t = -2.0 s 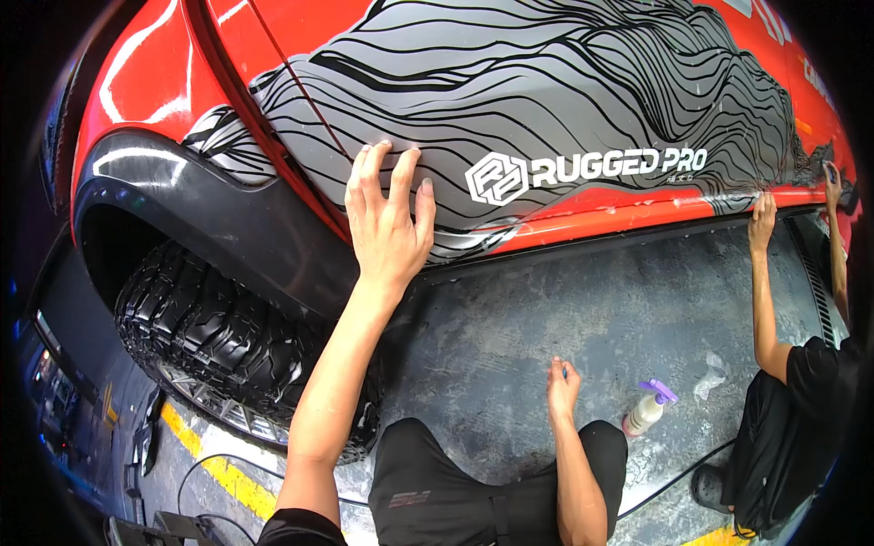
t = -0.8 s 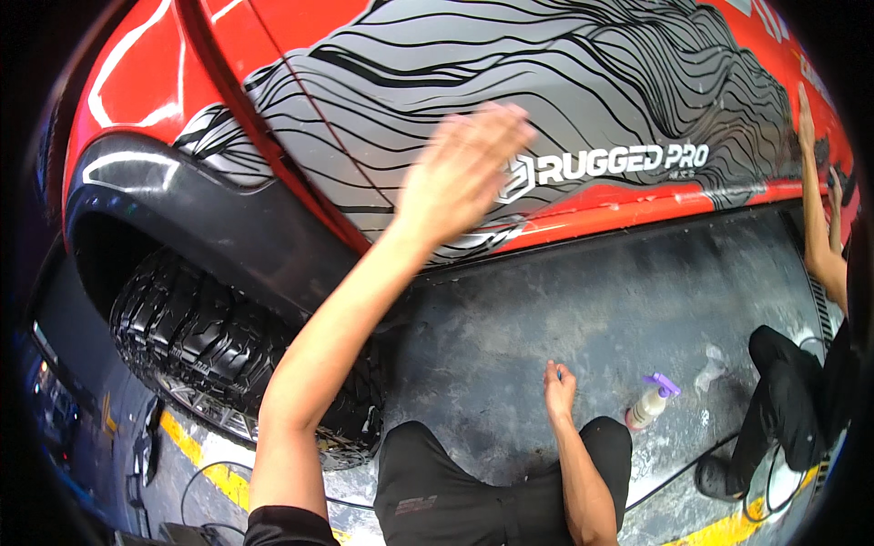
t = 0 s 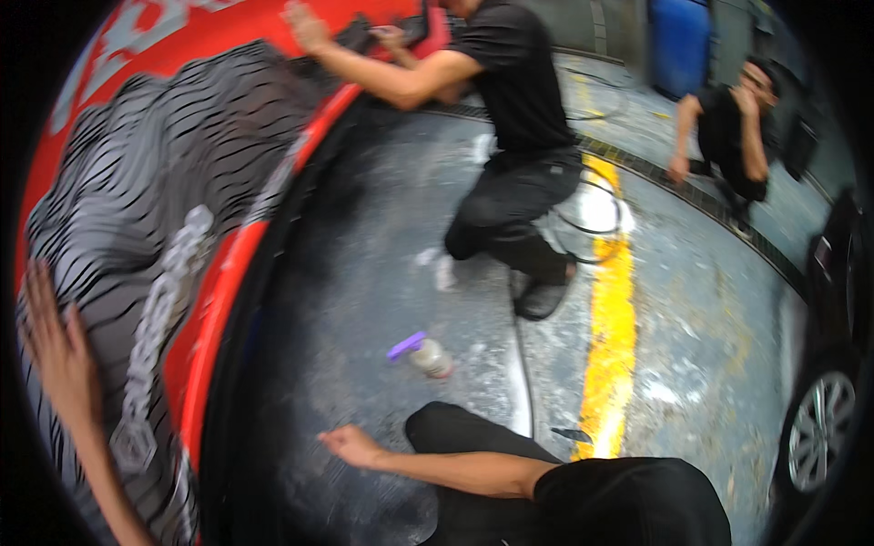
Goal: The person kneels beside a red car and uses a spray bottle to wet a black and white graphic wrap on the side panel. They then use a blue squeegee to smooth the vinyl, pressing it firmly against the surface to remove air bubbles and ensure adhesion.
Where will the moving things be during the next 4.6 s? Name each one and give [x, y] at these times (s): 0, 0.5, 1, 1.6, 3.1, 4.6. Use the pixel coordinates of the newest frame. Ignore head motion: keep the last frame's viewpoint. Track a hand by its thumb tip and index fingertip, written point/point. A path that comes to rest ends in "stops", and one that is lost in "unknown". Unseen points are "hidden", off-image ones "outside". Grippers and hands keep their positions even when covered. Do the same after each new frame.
spray bottle with purple trigger: [427, 356] [427, 356] [427, 356] [427, 356] [391, 436] [214, 395]
small blue putty-like squeegee: hidden hidden hidden [379, 315] [389, 383] [379, 378]
right hand: [317, 432]/[334, 450] [338, 410]/[339, 417] [358, 395]/[381, 420] [369, 333]/[385, 316] [369, 380]/[377, 388] [363, 371]/[368, 380]

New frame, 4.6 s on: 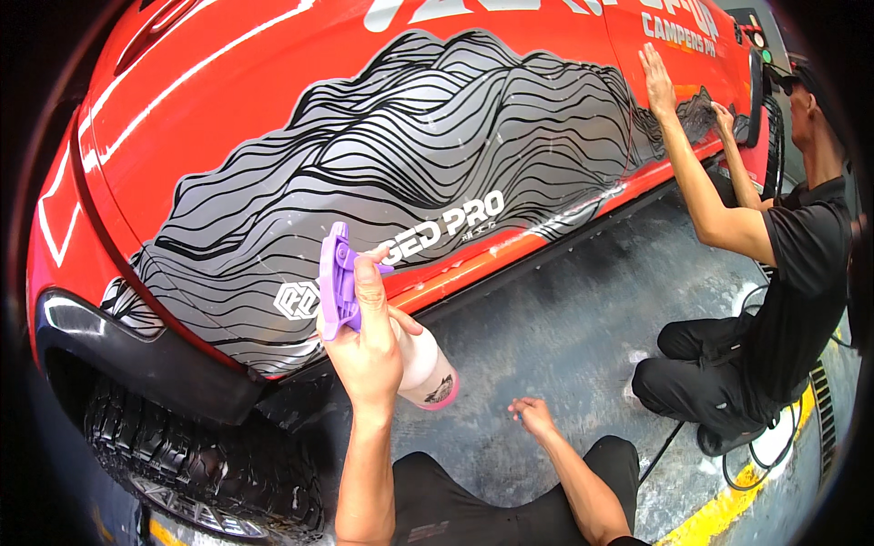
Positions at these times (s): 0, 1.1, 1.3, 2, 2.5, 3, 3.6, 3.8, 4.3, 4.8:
spray bottle with purple trigger: [407, 352] [507, 350] [529, 345] [517, 369] [509, 465] [490, 471] [493, 469] [501, 461] [533, 450] [527, 434]
small blue putty-like squeegee: [516, 415] hidden hidden [550, 407] [557, 394] [546, 412] [556, 409] [574, 396] [559, 394] [522, 408]
left hand: [363, 262]/[378, 256] [512, 261]/[511, 276] [542, 259]/[536, 270] [529, 328]/[528, 331] [532, 439]/[528, 438] [536, 439]/[523, 448] [549, 433]/[537, 436] [551, 421]/[544, 419] [563, 439]/[547, 416] [475, 414]/[509, 403]
right hand: [511, 400]/[508, 408] [527, 399]/[522, 409] [529, 399]/[525, 411] [548, 394]/[543, 396] [557, 380]/[547, 380] [545, 396]/[537, 405] [557, 390]/[549, 399] [573, 382]/[564, 388] [560, 380]/[553, 383] [481, 428]/[478, 420]

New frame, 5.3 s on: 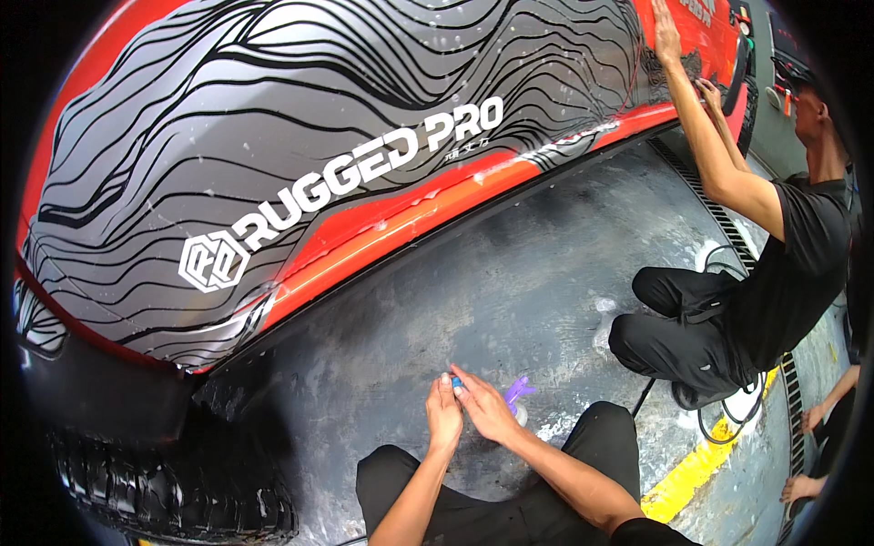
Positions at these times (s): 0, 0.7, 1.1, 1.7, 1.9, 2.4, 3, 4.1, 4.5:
small blue putty-like squeegee: [456, 385] [466, 388] [473, 390] [472, 380] [466, 382] [466, 367] [467, 383] [456, 370] [447, 370]
left hand: [442, 377]/[456, 379] [445, 381]/[452, 408] [463, 383]/[468, 399] [457, 374]/[464, 392] [450, 368]/[456, 388] [464, 370]/[460, 381] [463, 378]/[471, 398] [456, 381]/[462, 402] [445, 377]/[454, 395]
right hand: [458, 393]/[453, 368] [451, 392]/[461, 398] [474, 372]/[473, 390] [476, 374]/[474, 391] [462, 383]/[470, 395] [471, 371]/[466, 385] [472, 368]/[480, 402] [463, 383]/[460, 394] [454, 384]/[452, 398]

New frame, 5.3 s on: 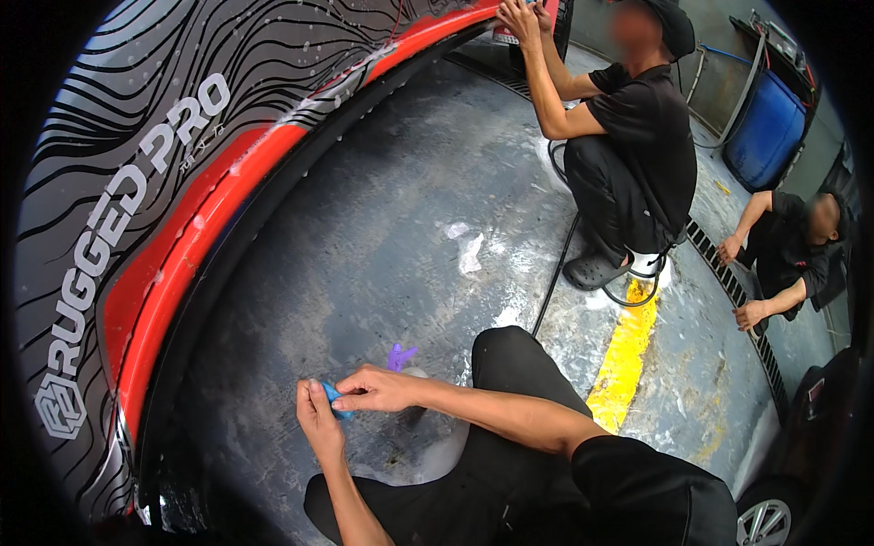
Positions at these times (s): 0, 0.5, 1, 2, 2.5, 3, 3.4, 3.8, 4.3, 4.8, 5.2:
small blue putty-like squeegee: [333, 399] [335, 407] [350, 379] [324, 372] [157, 247] [156, 247] [152, 267] [159, 248] [151, 261] [149, 234] [152, 232]
left hand: [312, 381]/[323, 400] [303, 389]/[323, 407] [344, 379]/[352, 390] [322, 375]/[331, 390] unknown
right hand: [334, 409]/[353, 408] [327, 406]/[340, 413] [344, 370]/[357, 382] [343, 390]/[309, 364] [165, 266]/[128, 225] [155, 258]/[132, 225] [167, 268]/[138, 228] [170, 267]/[134, 227] [167, 263]/[128, 225] [159, 262]/[116, 222] [163, 253]/[125, 208]

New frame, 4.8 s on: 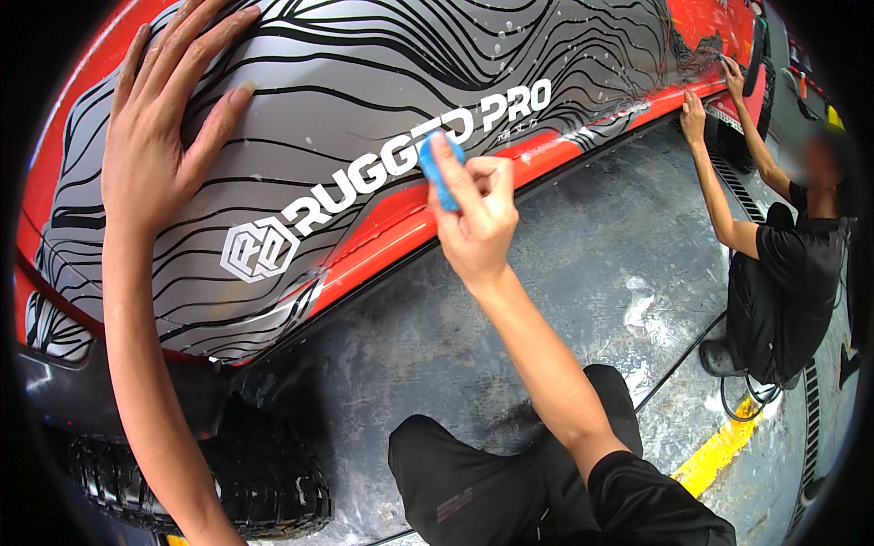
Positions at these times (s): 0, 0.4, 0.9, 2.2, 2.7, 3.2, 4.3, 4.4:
small blue putty-like squeegee: [441, 169] [446, 169] [427, 178] [389, 190] [406, 169] [399, 172] [393, 178] [414, 151]
right hand: [428, 193]/[423, 144] [437, 189]/[437, 138] [424, 195]/[417, 144] [402, 205]/[377, 156] [417, 191]/[400, 142] [410, 186]/[388, 146] [411, 183]/[389, 133] [409, 179]/[391, 127]

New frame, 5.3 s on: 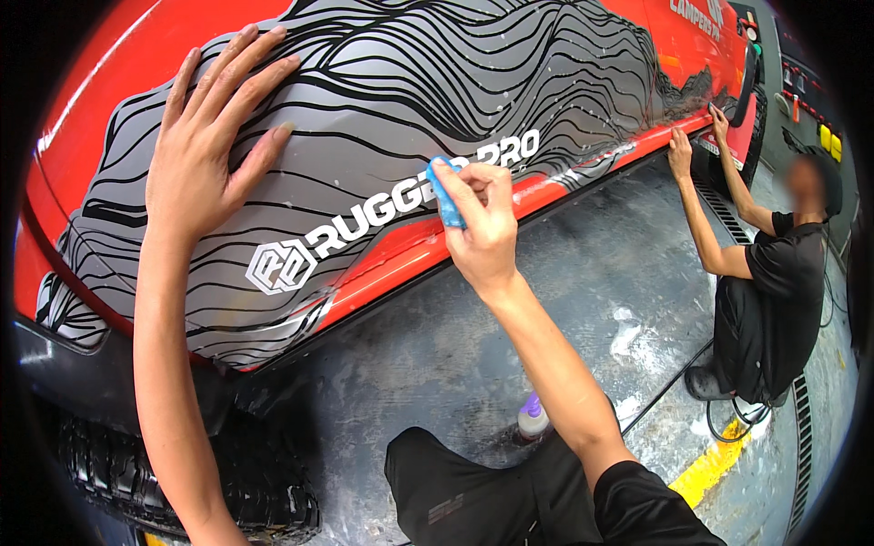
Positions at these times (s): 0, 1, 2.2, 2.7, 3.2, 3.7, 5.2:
small blue putty-like squeegee: [447, 190] [470, 182] [468, 182] [427, 232] [426, 230] [430, 224] [431, 222]
left hand: [277, 123]/[298, 58] [279, 123]/[298, 58] [482, 389]/[480, 374] [483, 394]/[482, 385] [487, 396]/[486, 389] stops
right hand: [451, 198]/[445, 154] [471, 199]/[450, 156] [463, 187]/[447, 160] [431, 222]/[418, 199] [430, 233]/[406, 204] [432, 219]/[411, 201] [435, 218]/[411, 197]

